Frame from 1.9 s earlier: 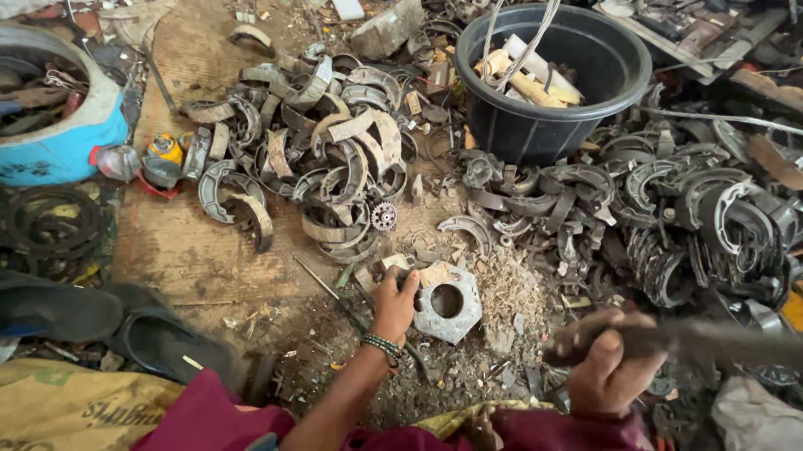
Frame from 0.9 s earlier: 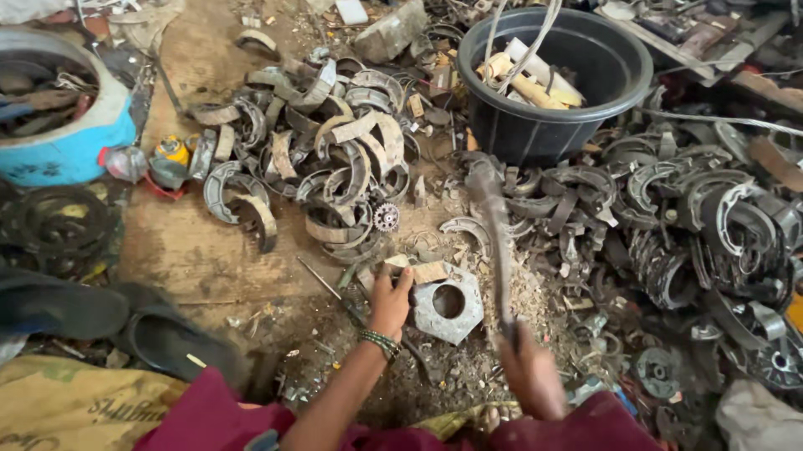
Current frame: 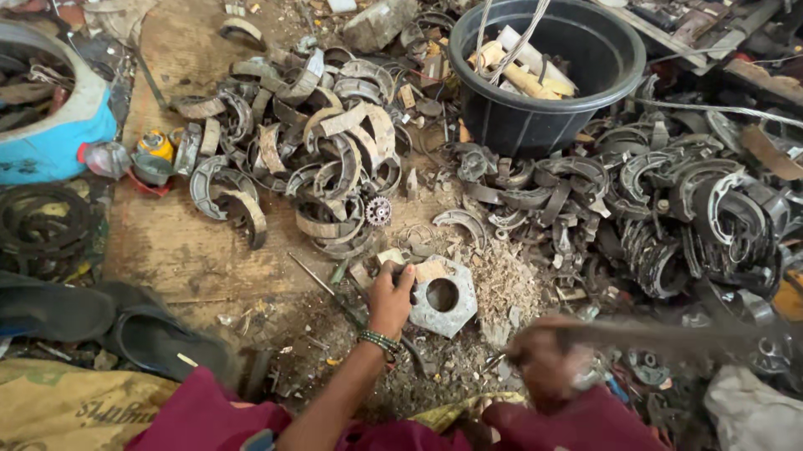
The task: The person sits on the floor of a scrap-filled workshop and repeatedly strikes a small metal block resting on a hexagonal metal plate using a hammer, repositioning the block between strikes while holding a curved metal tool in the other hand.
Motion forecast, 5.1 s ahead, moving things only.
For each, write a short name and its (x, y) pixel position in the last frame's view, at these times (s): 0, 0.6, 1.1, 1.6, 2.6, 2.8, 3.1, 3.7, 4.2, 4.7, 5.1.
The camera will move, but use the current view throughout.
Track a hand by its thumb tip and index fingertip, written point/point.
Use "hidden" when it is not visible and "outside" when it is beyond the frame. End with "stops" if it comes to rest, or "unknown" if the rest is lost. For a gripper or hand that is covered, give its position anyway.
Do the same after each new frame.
curved machete-like blade: (659, 340) (669, 357) (694, 298) (574, 229) (458, 297) (465, 291) (501, 305) (530, 307) (528, 305) (523, 306) (576, 295)
brake shoe with tan lining: (425, 271) (426, 269) (410, 260) (420, 268) (405, 262) (411, 264) (403, 263) (411, 261) (442, 284) (458, 306) (459, 303)
left hand: (416, 257)/(410, 268) (415, 256)/(407, 264) (398, 242)/(402, 251) (408, 251)/(403, 251) (392, 245)/(398, 250) (398, 243)/(401, 249) (386, 241)/(379, 239) (398, 241)/(395, 248) (443, 279)/(432, 271) (451, 314)/(443, 281) (448, 316)/(445, 286)
right hand: (524, 319)/(526, 310) (526, 323)/(536, 304) (546, 316)/(546, 309) (511, 323)/(514, 316) (471, 360)/(480, 340) (476, 360)/(490, 340) (506, 364)/(511, 355) (537, 365)/(550, 348) (536, 360)/(546, 355) (519, 367)/(516, 360) (523, 362)/(542, 346)

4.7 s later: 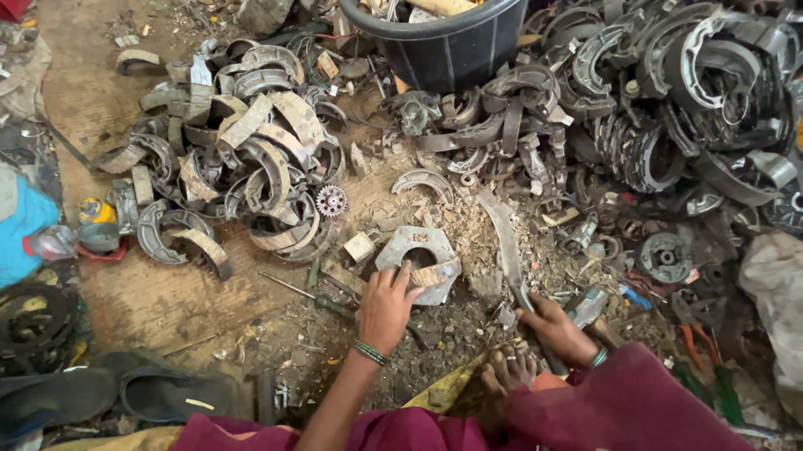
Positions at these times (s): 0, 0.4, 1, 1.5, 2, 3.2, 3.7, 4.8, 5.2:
curved machete-like blade: (508, 248) (556, 222) (498, 221) (462, 262) (535, 242) (587, 225) (708, 282) (673, 179) (491, 240)
left hand: (426, 285)/(408, 254) (424, 287)/(414, 258) (424, 294)/(413, 260) (422, 287)/(417, 262) (416, 285)/(417, 265) (414, 291)/(417, 271) (417, 293)/(420, 272) (416, 295)/(418, 284) (409, 290)/(408, 272)
right hand: (518, 312)/(516, 305) (517, 308)/(534, 286) (511, 306)/(520, 293) (493, 307)/(502, 289) (502, 294)/(506, 266) (516, 289)/(529, 263) (586, 267)/(599, 254) (553, 265)/(561, 255) (513, 294)/(517, 287)

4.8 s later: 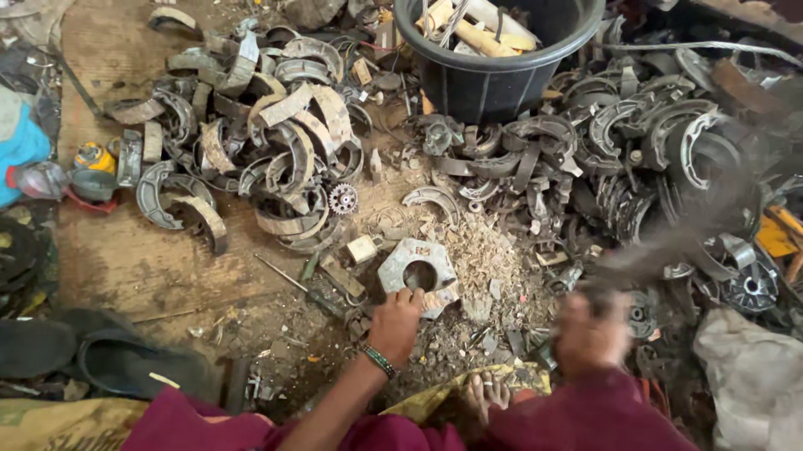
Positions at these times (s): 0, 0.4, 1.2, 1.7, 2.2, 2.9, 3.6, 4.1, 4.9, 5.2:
curved machete-like blade: (678, 238) (492, 267) (643, 241) (535, 234) (481, 265) (553, 242) (692, 295) (508, 261) (468, 274) (600, 289)
left hand: (413, 306)/(416, 295) (407, 299)/(409, 281) (412, 302)/(418, 284) (408, 300)/(411, 281) (413, 301)/(411, 286) (409, 304)/(413, 284) (419, 307)/(416, 287) (425, 306)/(408, 288) (439, 293)/(434, 277) (442, 300)/(434, 292)
right hand: (558, 296)/(564, 289) (504, 321)/(509, 315) (546, 311)/(556, 306) (516, 315)/(529, 309) (503, 325)/(510, 320) (517, 319)/(526, 315) (547, 318)/(549, 300) (495, 332)/(513, 317) (491, 344)/(505, 332) (512, 330)/(526, 319)

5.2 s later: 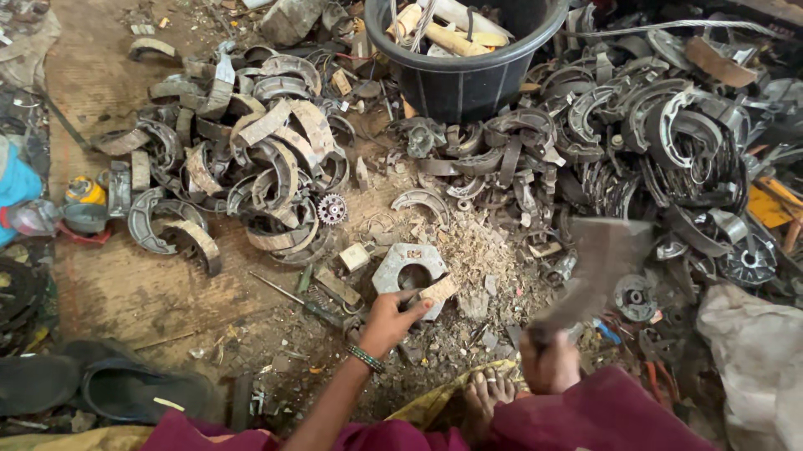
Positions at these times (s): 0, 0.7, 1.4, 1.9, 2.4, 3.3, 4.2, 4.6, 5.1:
curved machete-like blade: (590, 276) (459, 279) (537, 236) (488, 243) (477, 246) (479, 264) (654, 204) (502, 207) (479, 215)
right hand: (507, 324)/(520, 312) (494, 335)/(504, 323) (523, 324)/(536, 321) (507, 325)/(519, 317) (512, 320)/(514, 313) (502, 310)/(508, 310) (533, 287)/(544, 284) (516, 298)/(526, 297) (505, 299)/(516, 298)

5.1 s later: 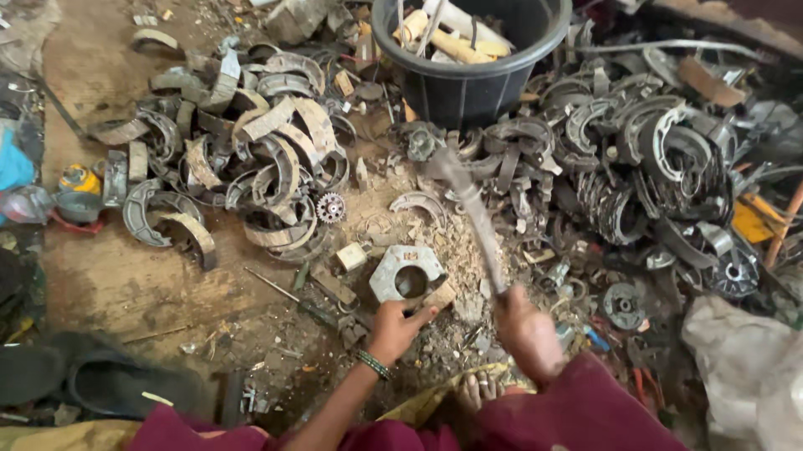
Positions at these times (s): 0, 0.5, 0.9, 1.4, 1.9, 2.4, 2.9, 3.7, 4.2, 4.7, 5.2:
curved machete-like blade: (477, 219) (486, 228) (446, 264) (470, 261) (557, 262) (657, 320) (692, 334) (459, 258) (448, 268) (437, 262) (442, 261)
right hand: (500, 303)/(511, 302) (504, 306)/(515, 308) (487, 314)/(499, 310) (497, 313)/(507, 309) (500, 307)/(510, 300) (531, 310)/(531, 306) (533, 300)/(537, 295) (483, 318)/(494, 310) (483, 322)/(493, 311) (481, 307)/(490, 305) (485, 310)/(498, 306)

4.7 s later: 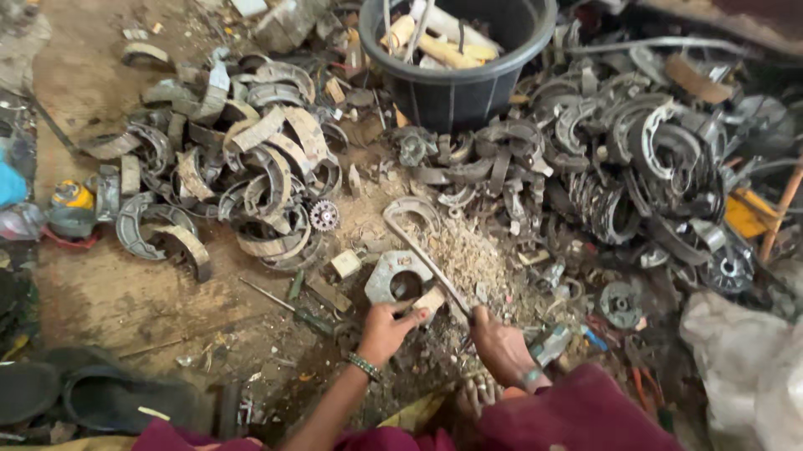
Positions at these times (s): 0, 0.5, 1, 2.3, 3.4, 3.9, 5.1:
curved machete-like blade: (430, 267) (435, 266) (554, 263) (458, 256) (442, 292) (456, 290) (458, 270)
left hand: (430, 309)/(420, 300) (428, 306)/(419, 303) (427, 306)/(419, 300) (422, 308)/(419, 304) (407, 315)/(402, 284) (402, 315)/(402, 292) (413, 321)/(410, 298)
right hand: (475, 311)/(485, 308) (480, 314)/(493, 310) (499, 311)/(509, 306) (474, 323)/(487, 315) (464, 353)/(473, 330) (488, 337)/(500, 332) (480, 336)/(491, 331)

